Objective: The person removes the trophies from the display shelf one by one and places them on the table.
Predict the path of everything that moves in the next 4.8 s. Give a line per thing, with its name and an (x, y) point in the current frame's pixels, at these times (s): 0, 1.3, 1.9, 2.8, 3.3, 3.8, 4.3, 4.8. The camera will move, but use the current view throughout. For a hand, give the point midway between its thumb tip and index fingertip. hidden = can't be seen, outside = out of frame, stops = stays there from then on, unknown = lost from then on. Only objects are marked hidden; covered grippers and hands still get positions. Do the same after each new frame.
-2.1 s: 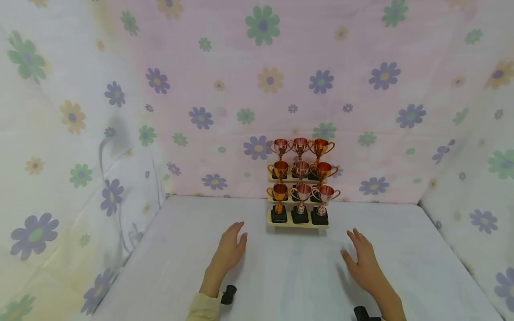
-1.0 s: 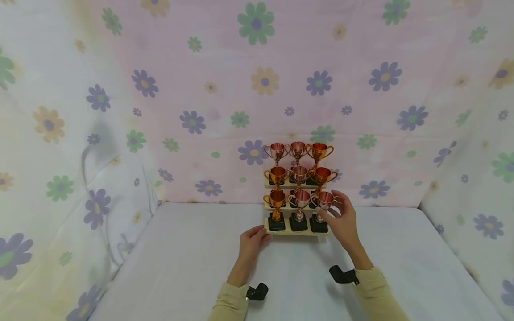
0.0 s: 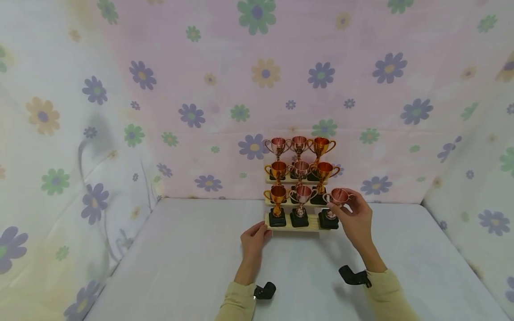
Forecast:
rose-gold trophy with black base: (333, 209) (342, 198) stops
right hand: (330, 197) (339, 187) (340, 189) (336, 226) (314, 202) (299, 193) (294, 194) (294, 194)

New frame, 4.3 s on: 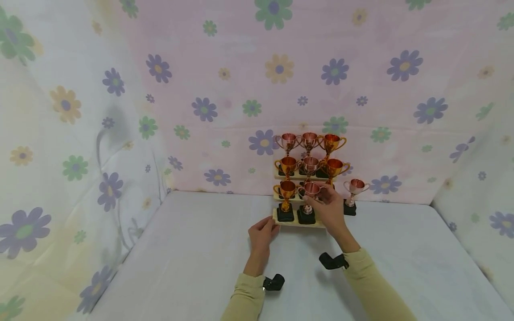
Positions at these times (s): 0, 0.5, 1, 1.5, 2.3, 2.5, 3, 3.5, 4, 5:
rose-gold trophy with black base: (308, 203) (308, 204) (312, 210) (335, 215) (373, 216) (380, 218) (388, 211) (379, 201) stops
right hand: (303, 190) (303, 190) (308, 202) (332, 205) (371, 206) (380, 207) (388, 199) (377, 189) (376, 190) (350, 242)

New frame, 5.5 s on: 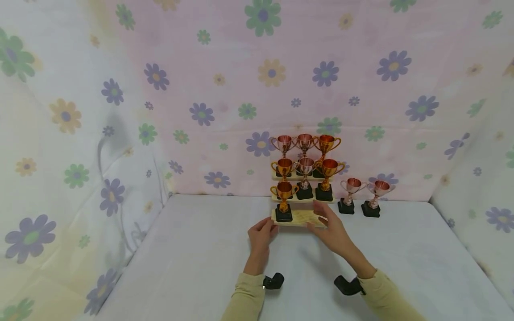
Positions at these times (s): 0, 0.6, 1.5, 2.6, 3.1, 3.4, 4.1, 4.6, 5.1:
gold trophy with black base: (284, 202) (284, 202) (281, 203) (324, 211) (357, 219) (390, 220) (406, 207) (402, 203) (402, 202)
right hand: (303, 212) (286, 196) (274, 188) (318, 203) (356, 211) (392, 210) (405, 195) (397, 192) (399, 192)

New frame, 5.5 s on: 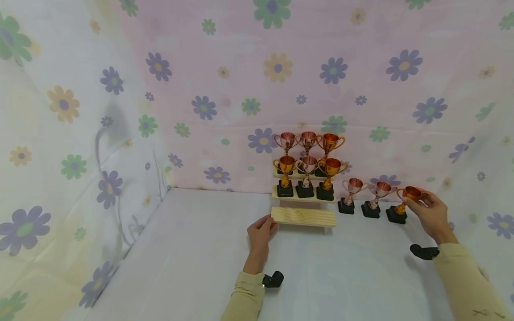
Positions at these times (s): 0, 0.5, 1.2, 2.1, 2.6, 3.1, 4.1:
gold trophy with black base: (285, 177) (285, 177) (285, 177) (285, 177) (286, 176) (286, 176) (251, 184)
left hand: (267, 217) (267, 217) (260, 208) (281, 164) (286, 161) (284, 162) (249, 176)
right hand: (401, 194) (401, 212) (337, 232) (329, 220) stops

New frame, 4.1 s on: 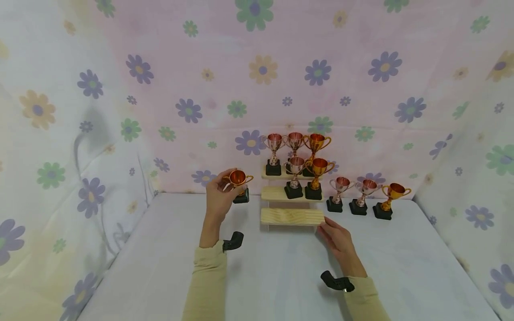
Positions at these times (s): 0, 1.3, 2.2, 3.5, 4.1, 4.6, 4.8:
left hand: (237, 178) (239, 182) (239, 185) (282, 173) (285, 167) (290, 165) (291, 164)

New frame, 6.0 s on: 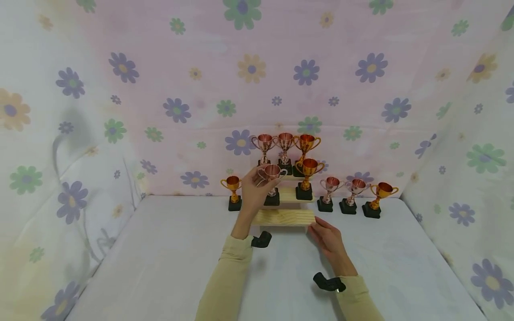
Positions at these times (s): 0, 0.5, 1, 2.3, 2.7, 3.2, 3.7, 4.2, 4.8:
rose-gold trophy with black base: (272, 185) (249, 196) (230, 207) (211, 196) stops
left hand: (268, 173) (247, 183) (226, 195) (203, 187) (204, 186) (195, 190) (175, 179) (249, 178) (292, 168)

